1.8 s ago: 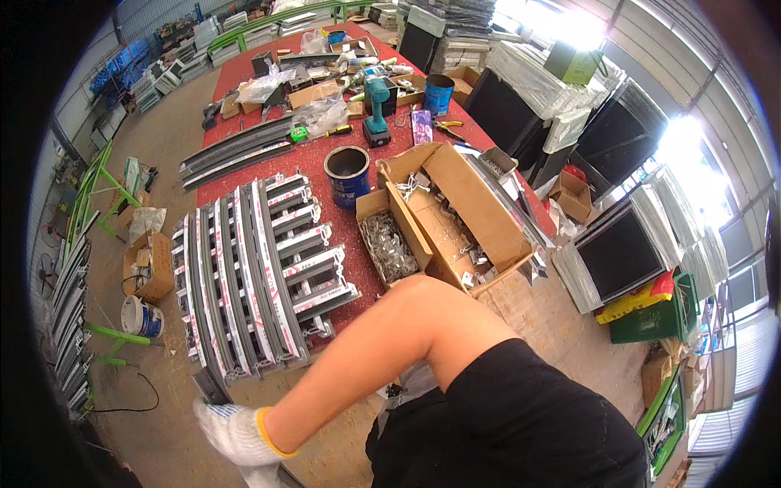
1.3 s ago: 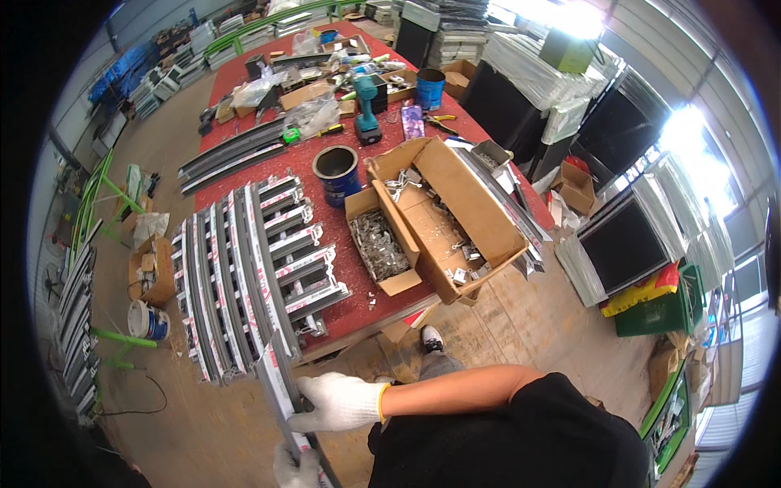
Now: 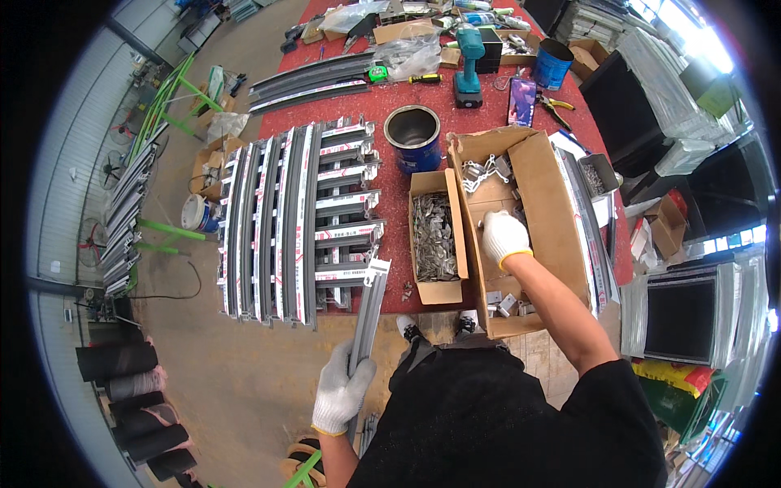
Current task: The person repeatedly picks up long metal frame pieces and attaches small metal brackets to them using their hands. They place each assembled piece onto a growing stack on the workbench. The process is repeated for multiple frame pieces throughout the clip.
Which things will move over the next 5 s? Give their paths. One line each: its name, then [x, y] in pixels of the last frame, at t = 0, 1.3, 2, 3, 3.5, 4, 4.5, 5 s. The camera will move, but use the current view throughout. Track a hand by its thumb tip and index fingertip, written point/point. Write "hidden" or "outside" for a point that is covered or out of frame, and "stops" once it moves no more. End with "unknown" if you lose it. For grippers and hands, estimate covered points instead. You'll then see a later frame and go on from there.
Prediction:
long gray metal frame piece with printed tape: [359, 360] [370, 350] [364, 348] [336, 340] [338, 352] [335, 353] [340, 357] [350, 363]
silver corner bracket: hidden [427, 241] [394, 261] [364, 245] [358, 267] [352, 271] [361, 282] [373, 292]
small flat metal clip: hidden hidden hidden hidden hidden hidden [405, 231] [387, 271]
left hand: [369, 363]/[354, 344] [380, 362]/[366, 338] [367, 355]/[364, 338] [347, 339]/[339, 324] [346, 351]/[344, 338] [340, 352]/[345, 341] [343, 362]/[355, 357] [356, 371]/[369, 362]
right hand: [490, 224]/[491, 225] [428, 246]/[432, 228] [398, 263]/[399, 246] [430, 302]/[427, 280] [446, 273]/[450, 273] [459, 251]/[461, 250] [417, 244]/[408, 227] [400, 264]/[388, 254]

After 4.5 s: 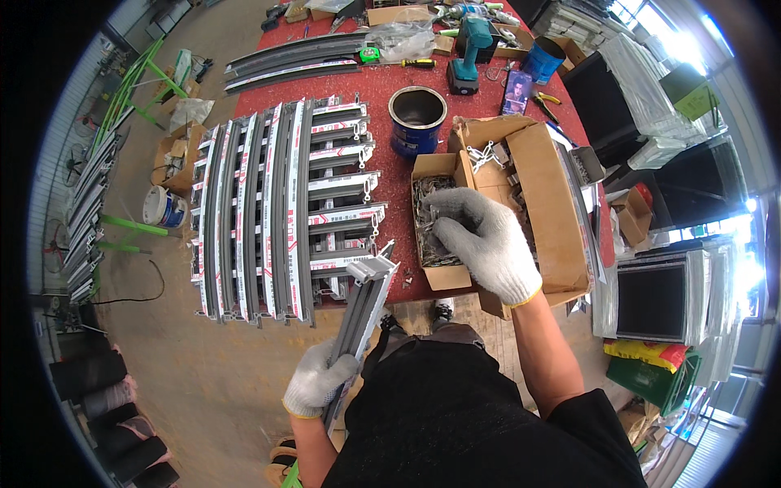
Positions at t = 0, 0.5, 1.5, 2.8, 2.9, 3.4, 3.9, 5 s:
long gray metal frame piece with printed tape: [345, 354] [361, 359] [362, 359] [363, 362] [363, 364] [346, 360] [328, 377] [329, 379]
silver corner bracket: [364, 270] [381, 279] [378, 276] [382, 278] [376, 283] [355, 265] [338, 298] [349, 308]
small flat metal clip: [428, 212] [419, 253] [411, 249] [410, 260] [417, 265] hidden hidden [371, 300]
left hand: [352, 359]/[361, 353] [375, 368]/[376, 356] [378, 368]/[375, 355] [376, 372]/[377, 359] [373, 375]/[380, 360] [353, 369]/[363, 360] [334, 381]/[345, 376] [333, 388]/[347, 380]
right hand: [443, 225]/[429, 208] [432, 246]/[420, 235] [426, 242]/[415, 232] [435, 266]/[409, 251] [440, 268]/[412, 249] [420, 264]/[408, 238] [407, 291]/[408, 281] [394, 283]/[385, 279]

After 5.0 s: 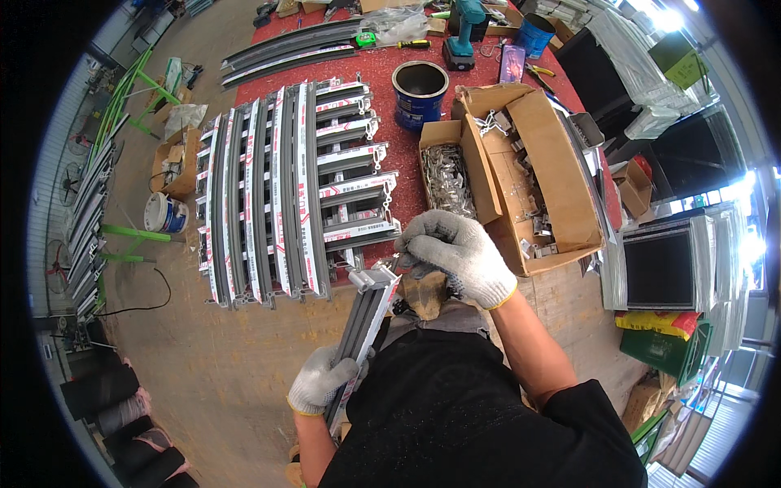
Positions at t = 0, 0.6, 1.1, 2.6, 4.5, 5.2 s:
long gray metal frame piece with printed tape: [349, 356] [360, 358] [360, 357] [319, 260] [380, 331] [383, 329]
silver corner bracket: [366, 279] [385, 283] [380, 285] hidden hidden hidden
small flat metal clip: [390, 261] [410, 263] [410, 265] hidden hidden hidden
silver corner bracket: hidden hidden hidden hidden [528, 181] [483, 168]
left hand: [355, 364]/[367, 357] [367, 364]/[372, 361] [371, 364]/[378, 358] [231, 219]/[263, 210] [380, 334]/[382, 342] [372, 336]/[382, 351]
right hand: [414, 241]/[404, 239] [428, 250]/[421, 248] [437, 246]/[424, 253] [392, 304]/[382, 264] [539, 187]/[530, 180] [486, 184]/[486, 183]

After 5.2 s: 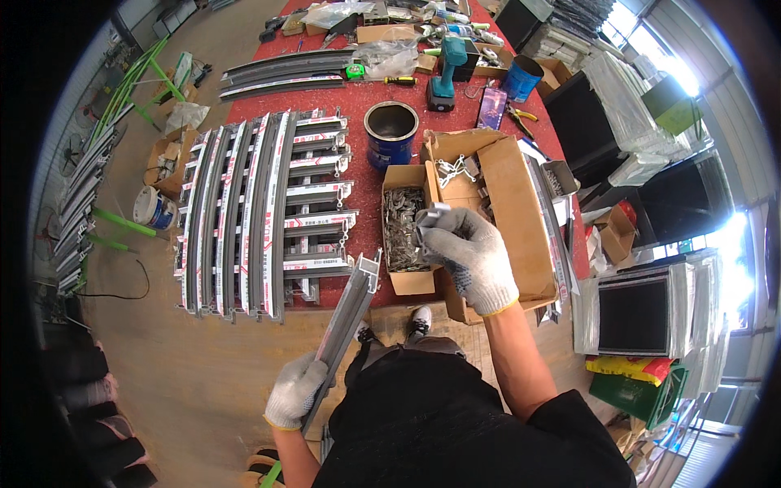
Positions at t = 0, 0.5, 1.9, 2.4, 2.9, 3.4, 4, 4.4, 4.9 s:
long gray metal frame piece with printed tape: [330, 356] [329, 359] [323, 342] [312, 328] [292, 322] [289, 340] [292, 341] [296, 341] [296, 347]
silver corner bracket: [431, 217] [412, 247] [378, 243] [385, 216] [374, 231] [351, 255] [344, 258] [352, 258] [354, 264]
left hand: [318, 362]/[328, 376] [324, 361]/[335, 367] [323, 349]/[313, 349] [321, 339]/[316, 332] [304, 325]/[283, 321] [297, 339]/[284, 339] [298, 342]/[287, 346] [301, 342]/[292, 342] [304, 347]/[294, 347]
right hand: [430, 234]/[433, 232] [414, 250]/[402, 228] [392, 250]/[387, 231] [398, 218]/[395, 211] [418, 247]/[414, 229] [415, 250]/[415, 240] [421, 237]/[426, 239] [413, 241]/[412, 235] [419, 233]/[425, 231]

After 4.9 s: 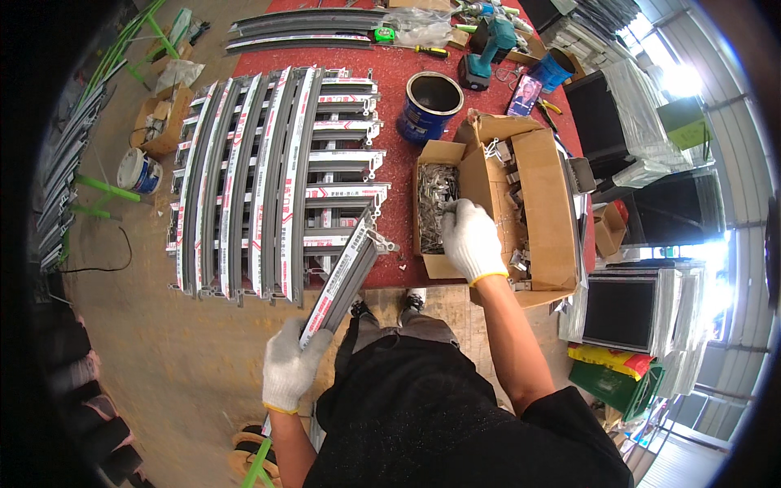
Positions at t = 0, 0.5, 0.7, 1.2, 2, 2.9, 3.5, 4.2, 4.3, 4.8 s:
long gray metal frame piece with printed tape: [315, 332] [320, 334] [324, 336] [325, 338] [325, 336] [319, 342] [296, 350] [292, 350] [291, 350] [283, 354]
silver corner bracket: [382, 242] [402, 253] [405, 256] [410, 260] [415, 264] [400, 271] [359, 264] [352, 280] [350, 280] [346, 278]
small flat metal clip: hidden [422, 216] [416, 219] [416, 225] [419, 236] [405, 243] hidden hidden hidden [385, 270]
left hand: [326, 334]/[310, 332] [335, 337]/[316, 326] [337, 339]/[319, 326] [341, 341]/[320, 328] [340, 345]/[318, 324] [328, 352]/[312, 331] [305, 354]/[290, 341] [297, 358]/[285, 348] stops
right hand: [451, 214]/[455, 212] [434, 214]/[429, 211] [429, 216]/[426, 212] [431, 227]/[427, 220] [432, 222]/[413, 224] [413, 245]/[399, 236] [405, 283]/[409, 275] [386, 263]/[395, 263] [382, 272]/[390, 267] [385, 272]/[394, 273]

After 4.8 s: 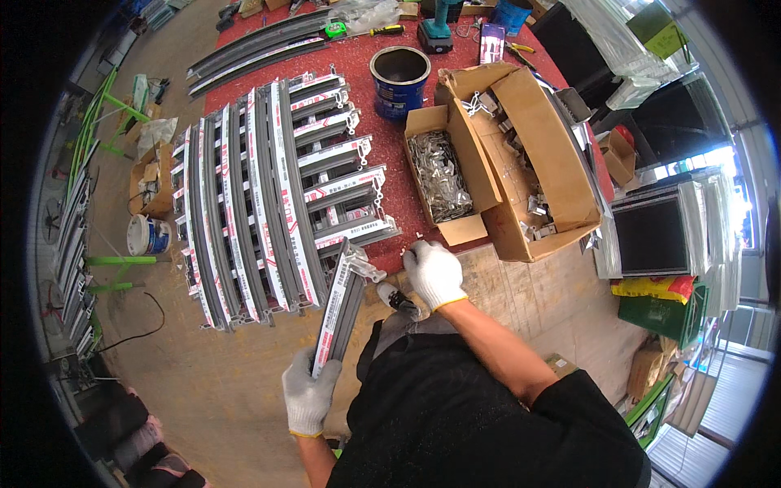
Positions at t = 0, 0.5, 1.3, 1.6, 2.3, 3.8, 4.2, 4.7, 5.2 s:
long gray metal frame piece with printed tape: [326, 361] [330, 358] [335, 356] [334, 359] [326, 339] [346, 178] [337, 175] [334, 182] [334, 182]
silver corner bracket: [369, 270] [377, 269] [410, 285] [412, 286] [391, 245] hidden hidden hidden hidden
left hand: [335, 363]/[321, 355] [340, 362]/[324, 353] [341, 367]/[325, 350] [344, 367]/[325, 353] [336, 345]/[314, 341] [296, 206]/[261, 195] [243, 274]/[218, 263] [253, 295]/[231, 287] [254, 342]/[242, 341]
right hand: [407, 254]/[415, 253] [400, 265]/[405, 258] [405, 241]/[402, 234] [404, 247]/[402, 236] [416, 221]/[401, 228] [328, 187]/[356, 164] [319, 183]/[344, 159] [309, 119]/[325, 116] [288, 61]/[293, 63]

